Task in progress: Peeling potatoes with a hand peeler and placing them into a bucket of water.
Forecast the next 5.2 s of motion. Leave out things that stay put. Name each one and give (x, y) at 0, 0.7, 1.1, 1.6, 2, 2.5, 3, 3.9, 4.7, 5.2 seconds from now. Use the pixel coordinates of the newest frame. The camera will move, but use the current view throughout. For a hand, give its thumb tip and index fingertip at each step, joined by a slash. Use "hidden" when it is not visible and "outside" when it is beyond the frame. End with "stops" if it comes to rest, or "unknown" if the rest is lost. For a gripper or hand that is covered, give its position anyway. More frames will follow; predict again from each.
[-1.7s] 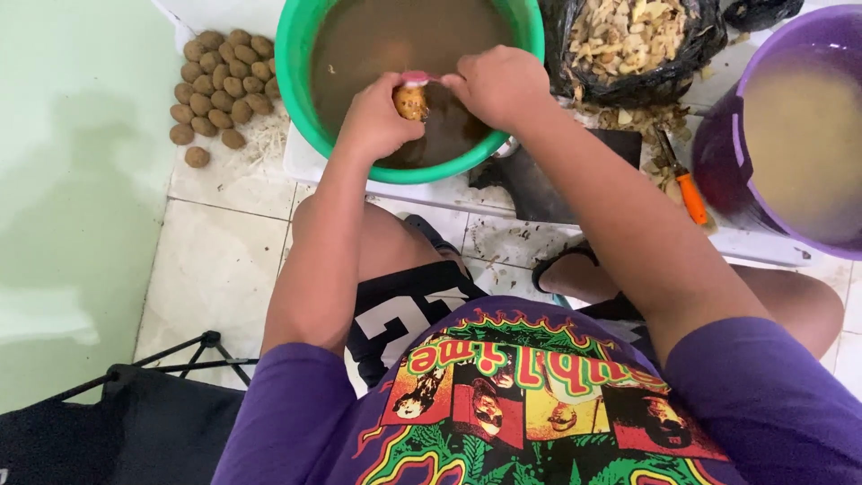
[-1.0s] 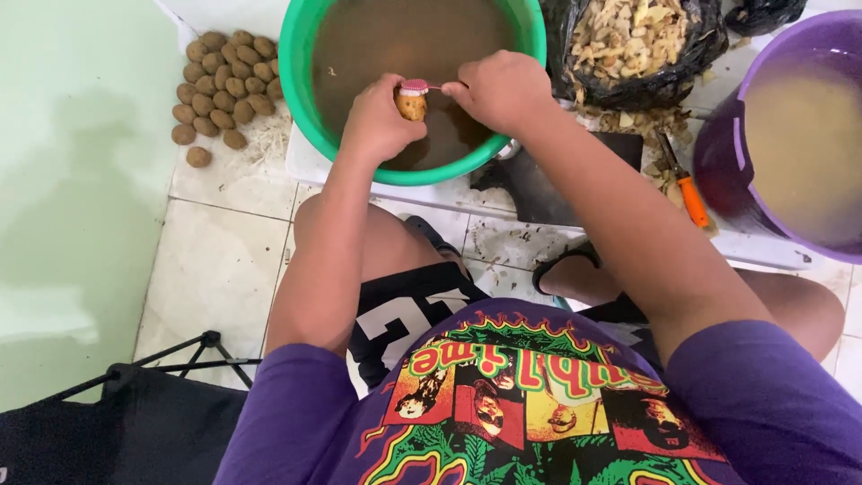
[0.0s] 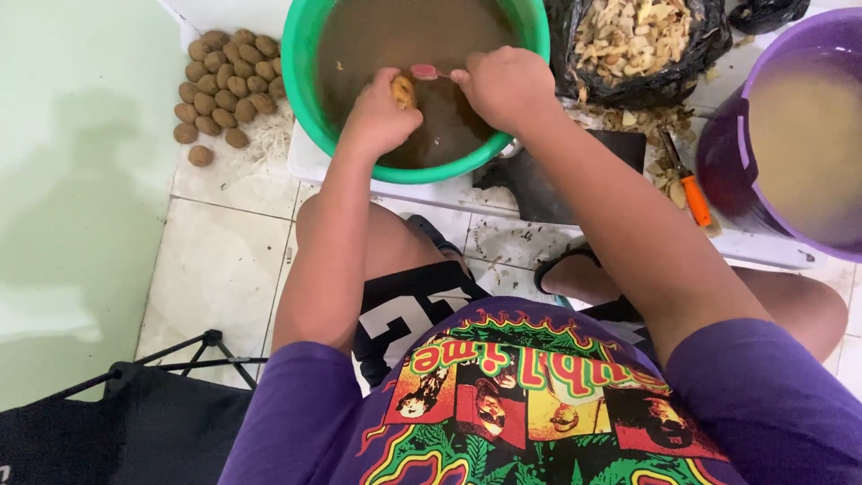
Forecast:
pink toothbrush: (439, 74) (433, 71) (433, 73) (432, 103) (431, 99) (432, 96) (433, 90) (431, 86) (433, 76) (437, 75)
left hand: (412, 115)/(399, 75) (417, 118)/(410, 76) (420, 120)/(408, 77) (419, 118)/(410, 75) (418, 114)/(413, 71) (423, 125)/(417, 80) (416, 129)/(403, 82) (420, 119)/(416, 90) (424, 124)/(403, 86) (414, 111)/(409, 94)
right hand: (456, 72)/(483, 83) (449, 71)/(482, 83) (447, 73)/(483, 85) (445, 99)/(482, 101) (445, 96)/(481, 99) (446, 95)/(479, 96) (446, 89)/(482, 96) (445, 85)/(479, 92) (446, 76)/(480, 86) (452, 72)/(482, 85)

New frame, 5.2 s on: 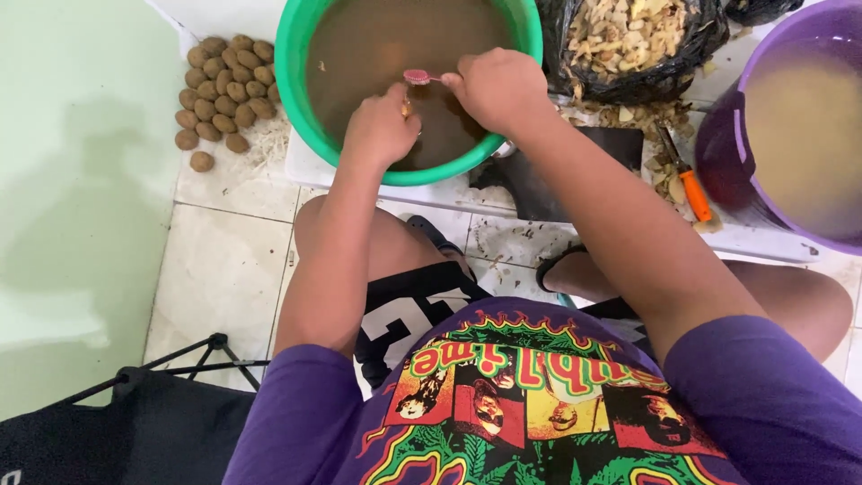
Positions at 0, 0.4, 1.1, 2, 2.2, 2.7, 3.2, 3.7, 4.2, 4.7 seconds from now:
yellow potato: (405, 109) (405, 100) (404, 86) (397, 108) (409, 104) stops
pink toothbrush: (432, 78) (432, 71) (425, 96) (429, 80) (425, 87) (427, 88) (426, 97) (430, 89) (425, 90) (427, 81)
left hand: (410, 114)/(405, 98) (415, 110)/(399, 91) (429, 114)/(392, 65) (403, 131)/(383, 92) (417, 124)/(402, 77) (410, 132)/(407, 93) (411, 131)/(402, 89) (398, 127)/(404, 92) (405, 124)/(403, 82) (421, 125)/(403, 87)
right hand: (448, 75)/(478, 87) (449, 70)/(478, 80) (441, 93)/(473, 98) (444, 78)/(480, 87) (441, 85)/(473, 91) (441, 88)/(477, 89) (443, 94)/(476, 96) (442, 84)/(473, 91) stops

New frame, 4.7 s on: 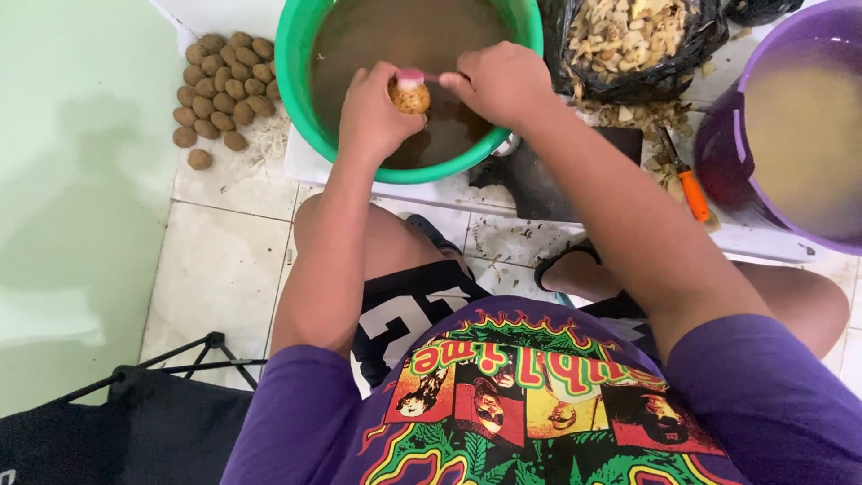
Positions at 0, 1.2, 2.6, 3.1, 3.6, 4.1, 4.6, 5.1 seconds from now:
yellow potato: (411, 97) (400, 91) (404, 97) (400, 84) (403, 94) (393, 87) (400, 98) (403, 102)
pink toothbrush: (428, 78) (428, 81) (434, 74) (423, 100) (428, 73) (429, 73) (423, 106) (422, 81)
left hand: (422, 123)/(404, 84) (425, 111)/(388, 62) (409, 121)/(397, 88) (413, 112)/(397, 63) (420, 121)/(396, 57) (418, 111)/(395, 59) (421, 126)/(385, 61) (423, 125)/(383, 57)
right hand: (444, 78)/(478, 84) (447, 80)/(480, 87) (449, 73)/(479, 81) (439, 98)/(476, 98) (439, 75)/(478, 86) (445, 78)/(481, 87) (436, 106)/(473, 111) (438, 84)/(476, 99)

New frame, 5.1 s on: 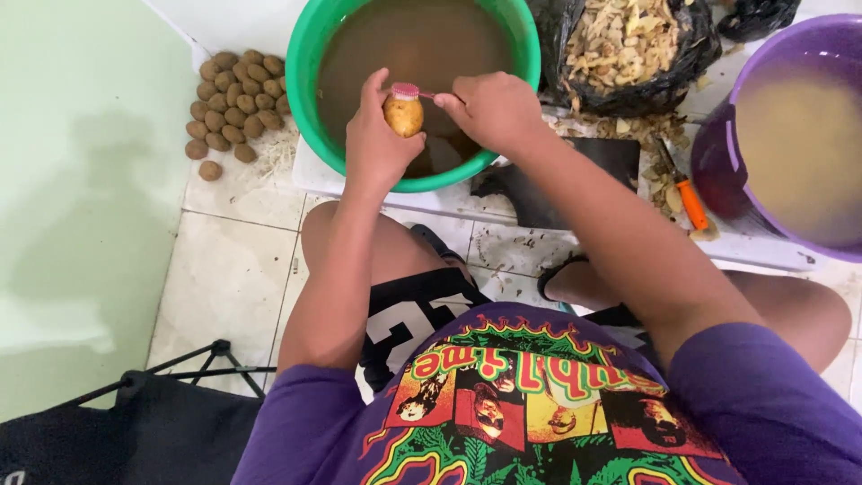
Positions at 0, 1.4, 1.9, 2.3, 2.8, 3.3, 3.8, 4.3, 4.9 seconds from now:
pink toothbrush: (423, 94) (428, 91) (425, 124) (426, 94) (426, 87) (430, 91) (425, 123) (428, 98) (424, 92)
left hand: (423, 136)/(385, 72) (408, 131)/(400, 90) (411, 135)/(382, 60) (411, 142)/(391, 65) (412, 146)/(376, 58) (412, 147)/(385, 66) (414, 139)/(398, 89) (411, 142)/(399, 90) (427, 140)/(390, 77)
right hand: (438, 98)/(475, 111) (445, 94)/(482, 105) (440, 123)/(479, 126) (441, 96)/(478, 108) (443, 88)/(480, 109) (443, 94)/(483, 108) (441, 123)/(478, 123) (442, 101)/(478, 107) (439, 96)/(474, 106)

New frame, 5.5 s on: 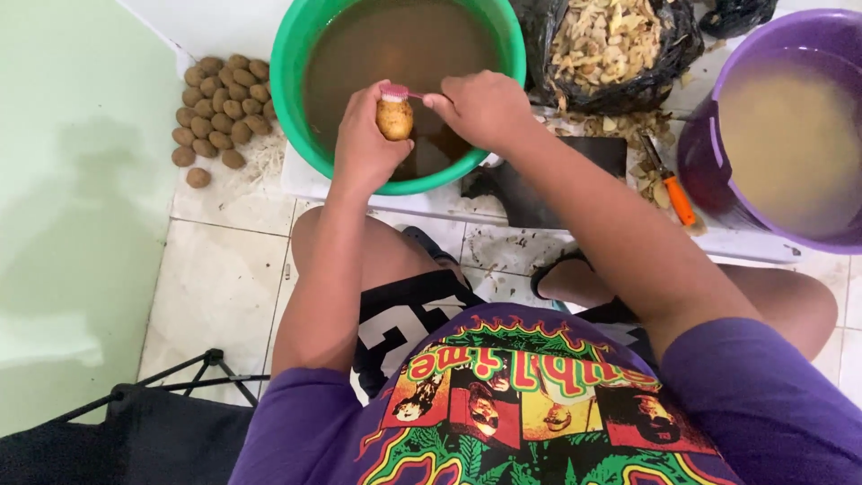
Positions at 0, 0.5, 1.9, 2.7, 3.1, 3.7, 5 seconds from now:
pink toothbrush: (412, 94) (418, 101) (419, 96) (422, 111) (419, 100) (421, 97) (418, 117)
right hand: (425, 98)/(464, 108) (433, 102)/(464, 113) (436, 101)/(464, 116) (435, 114)/(466, 119) (434, 105)/(463, 113) (439, 103)/(468, 112) (435, 118)/(467, 122)

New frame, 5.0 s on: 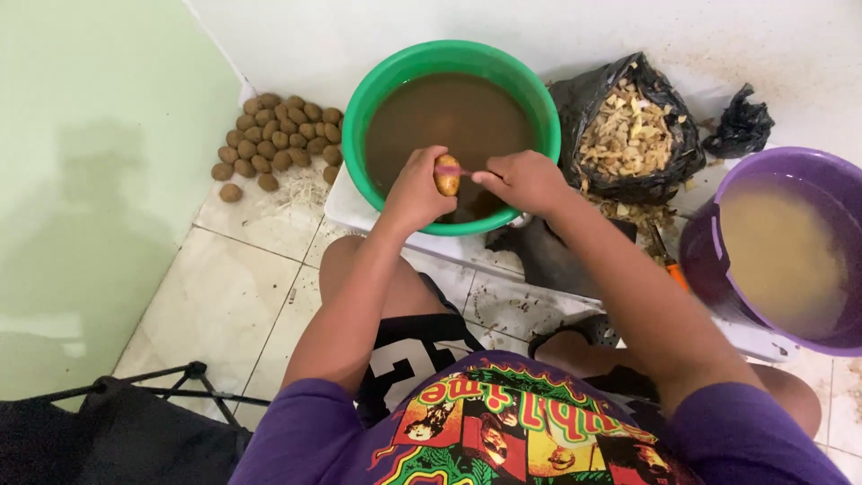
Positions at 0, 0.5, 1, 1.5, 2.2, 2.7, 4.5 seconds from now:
yellow potato: (446, 175) (443, 170) (448, 169) (447, 173) (444, 187) (442, 164) (434, 155)
pink toothbrush: (462, 172) (464, 154) (465, 181) (465, 157) (466, 159) (467, 148) (537, 163)
left hand: (453, 205)/(444, 153) (452, 199)/(438, 143) (455, 200)/(446, 148) (453, 206)/(442, 154) (447, 207)/(432, 176) (449, 190)/(430, 144) (452, 176)/(417, 115)
right hand: (477, 176)/(503, 185) (476, 160)/(503, 176) (480, 184)/(506, 189) (475, 163)/(502, 176) (481, 165)/(499, 172) (485, 160)/(497, 163) unknown

